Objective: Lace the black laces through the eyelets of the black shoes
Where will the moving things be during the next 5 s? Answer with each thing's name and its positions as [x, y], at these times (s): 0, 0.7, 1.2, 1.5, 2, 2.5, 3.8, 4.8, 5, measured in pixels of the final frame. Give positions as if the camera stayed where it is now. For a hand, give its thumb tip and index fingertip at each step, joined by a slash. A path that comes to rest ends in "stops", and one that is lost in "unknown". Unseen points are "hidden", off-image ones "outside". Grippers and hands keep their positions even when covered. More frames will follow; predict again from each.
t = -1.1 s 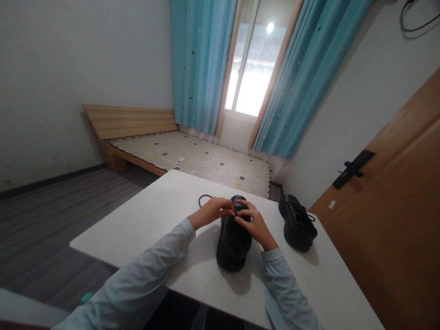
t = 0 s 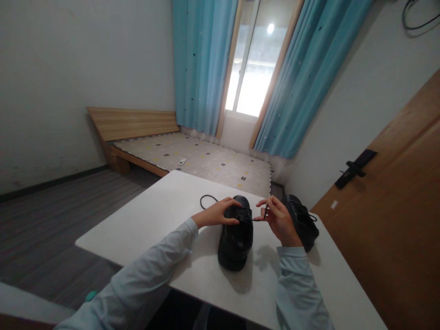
black shoelace: [256, 219] [261, 227] [256, 226] [221, 208] [225, 208] [222, 209] [247, 203] [250, 209] [250, 210]
left hand: [239, 224]/[243, 208] [239, 224]/[243, 209] [236, 215]/[239, 203] [218, 200]/[218, 199] [222, 208]/[223, 208] [223, 198]/[222, 198] [244, 202]/[245, 197] [243, 213]/[243, 210] [244, 214]/[243, 212]
right hand: [268, 200]/[268, 207] [274, 208]/[274, 215] [254, 213]/[254, 219] [243, 229]/[239, 225] [251, 208]/[249, 208] [253, 204]/[251, 203] [251, 206]/[251, 208] [250, 212]/[255, 218] [252, 213]/[253, 219]

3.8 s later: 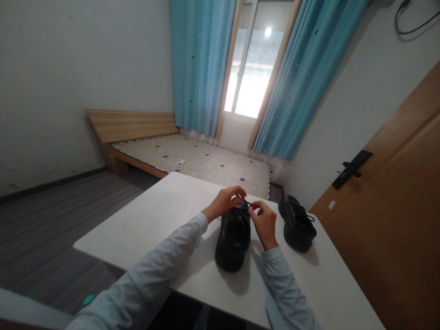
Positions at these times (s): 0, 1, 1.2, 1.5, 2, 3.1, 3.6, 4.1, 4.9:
black shoelace: [246, 203] [249, 209] [249, 210] [249, 211] [248, 211] [248, 214] [248, 213] [236, 201] [221, 196]
left hand: [243, 202]/[245, 197] [243, 213]/[243, 210] [243, 214]/[243, 212] [243, 215]/[244, 213] [244, 215]/[243, 214] [244, 215]/[243, 215] [243, 213]/[242, 212] [236, 192]/[236, 196] [221, 177]/[219, 181]
right hand: [250, 206]/[250, 207] [250, 212]/[254, 217] [251, 212]/[252, 219] [251, 213]/[252, 221] [250, 212]/[248, 221] [252, 217]/[249, 219] [251, 217]/[248, 219] [242, 217]/[247, 203] [242, 221]/[245, 208]

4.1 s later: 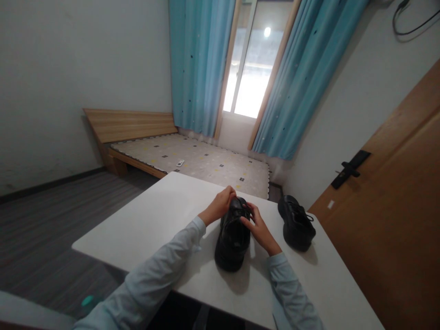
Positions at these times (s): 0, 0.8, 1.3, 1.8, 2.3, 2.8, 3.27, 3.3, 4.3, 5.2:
black shoelace: [235, 202] [220, 197] [217, 196] [217, 204] [226, 210] [229, 212] [228, 212] [228, 212] [230, 213] [257, 205]
left hand: [235, 193]/[235, 197] [220, 178]/[218, 182] [213, 174]/[214, 176] [226, 187]/[227, 190] [232, 212]/[232, 211] [233, 214]/[232, 212] [232, 215]/[233, 213] [232, 215]/[232, 213] [233, 215]/[232, 213] [233, 227]/[241, 202]
right hand: [242, 218]/[246, 204] [242, 222]/[244, 209] [242, 222]/[245, 208] [243, 221]/[245, 206] [245, 214]/[240, 215] [245, 211]/[237, 212] [242, 211]/[236, 213] [241, 211]/[236, 213] [238, 215]/[235, 218] [271, 202]/[266, 203]

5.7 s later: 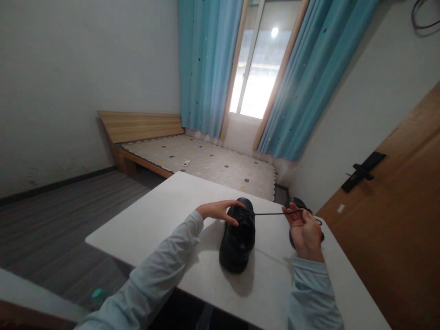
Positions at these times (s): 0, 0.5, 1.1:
black shoelace: [271, 214] [262, 214] [256, 216]
left hand: [236, 226]/[245, 209] [237, 227]/[246, 209] [246, 219]/[247, 209]
right hand: [304, 207]/[300, 210] [269, 210]/[271, 211] [252, 215]/[253, 219]

